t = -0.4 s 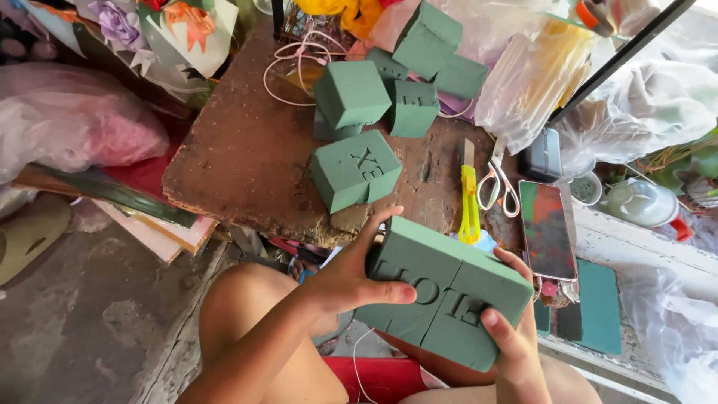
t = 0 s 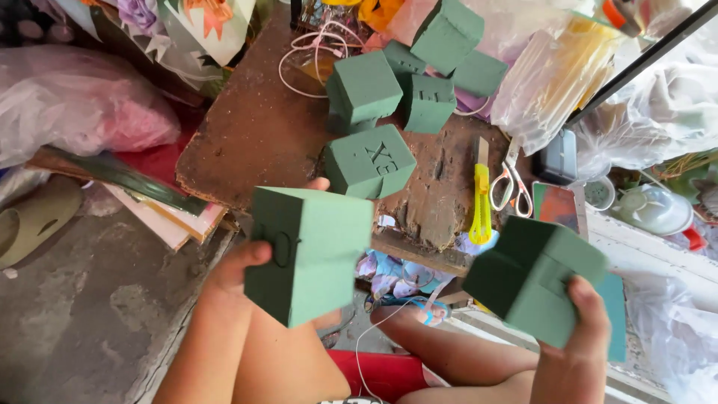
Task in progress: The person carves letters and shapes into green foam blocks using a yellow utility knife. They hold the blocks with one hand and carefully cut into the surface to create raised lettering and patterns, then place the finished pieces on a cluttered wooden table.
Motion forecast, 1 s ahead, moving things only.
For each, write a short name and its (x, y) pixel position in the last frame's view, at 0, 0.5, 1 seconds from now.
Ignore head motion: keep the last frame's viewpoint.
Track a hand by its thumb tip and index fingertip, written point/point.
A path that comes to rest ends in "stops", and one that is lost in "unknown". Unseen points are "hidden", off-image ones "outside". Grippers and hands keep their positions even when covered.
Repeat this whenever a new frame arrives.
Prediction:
green foam block marked O: (309, 252) (256, 210) (354, 250)
green foam block marked FL: (535, 278) (466, 134) (465, 146)
left hand: (271, 250)/(322, 189) (229, 202)/(239, 183) (352, 251)/(354, 204)
right hand: (577, 279)/(558, 251) (511, 149)/(524, 140) (473, 206)/(492, 190)

